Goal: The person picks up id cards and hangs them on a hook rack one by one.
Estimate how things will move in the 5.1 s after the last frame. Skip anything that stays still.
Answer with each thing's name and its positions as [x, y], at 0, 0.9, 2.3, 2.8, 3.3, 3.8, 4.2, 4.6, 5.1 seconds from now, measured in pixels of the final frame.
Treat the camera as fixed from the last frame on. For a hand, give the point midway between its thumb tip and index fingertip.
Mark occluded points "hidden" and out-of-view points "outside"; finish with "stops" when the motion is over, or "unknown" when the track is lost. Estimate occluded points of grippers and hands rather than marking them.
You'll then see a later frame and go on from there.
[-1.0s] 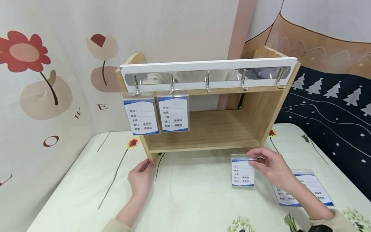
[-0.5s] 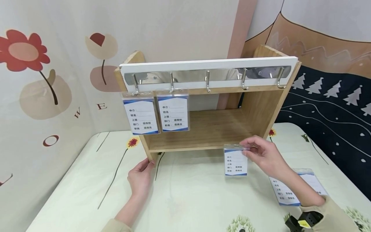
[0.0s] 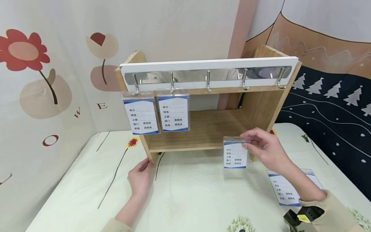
blue and white ID card in clear holder: [235, 153] [234, 141] [222, 121] [216, 117] [211, 114] [211, 116] [210, 116] [209, 113] [207, 111]
right hand: [239, 143] [239, 130] [227, 106] [221, 104] [215, 95] [214, 93] [212, 93] [212, 92] [218, 101]

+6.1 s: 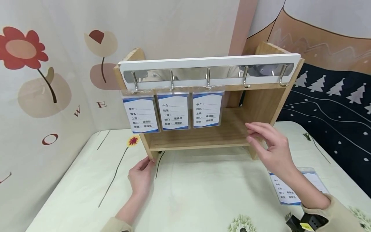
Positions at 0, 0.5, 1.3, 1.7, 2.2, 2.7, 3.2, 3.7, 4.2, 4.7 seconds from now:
right hand: [243, 133] [252, 145] [273, 158] [278, 164] [281, 170] [282, 173] [284, 172] [283, 171] [281, 171] [280, 172]

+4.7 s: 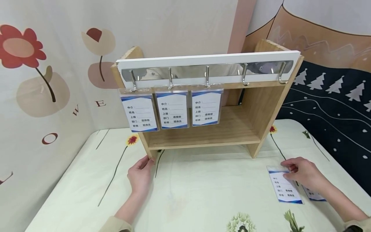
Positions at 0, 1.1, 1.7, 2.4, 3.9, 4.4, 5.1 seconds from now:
blue and white ID card in clear holder: [285, 185] [282, 184] [278, 183] [272, 181] [269, 167] [266, 157] [258, 140]
right hand: [279, 170] [277, 167] [275, 166] [273, 164] [273, 150] [270, 140] [264, 123]

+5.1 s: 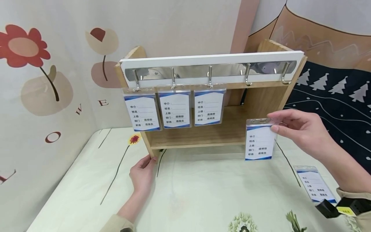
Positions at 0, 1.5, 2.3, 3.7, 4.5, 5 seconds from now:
blue and white ID card in clear holder: [260, 140] [246, 110] [248, 111] [240, 104] stops
right hand: [266, 123] [259, 88] [257, 86] [252, 86] [271, 116] [285, 146]

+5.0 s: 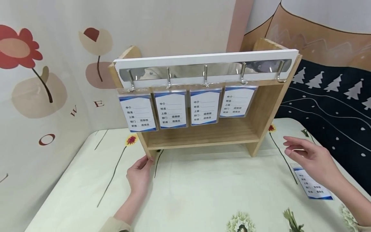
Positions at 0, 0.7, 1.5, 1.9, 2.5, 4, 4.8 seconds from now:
right hand: [282, 144] [287, 155] [288, 160] [288, 162] [294, 164] [305, 167] [305, 168]

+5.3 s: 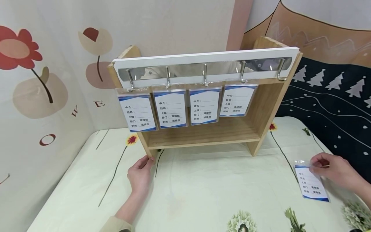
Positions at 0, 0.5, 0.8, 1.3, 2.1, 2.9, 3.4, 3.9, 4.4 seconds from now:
blue and white ID card in clear holder: [311, 181] [304, 176] [299, 172] [292, 159] [288, 149] [285, 126] [286, 115] [284, 106] [284, 104]
right hand: [308, 165] [304, 161] [301, 157] [295, 144] [291, 131] [294, 110] [295, 97] [297, 85] [296, 81]

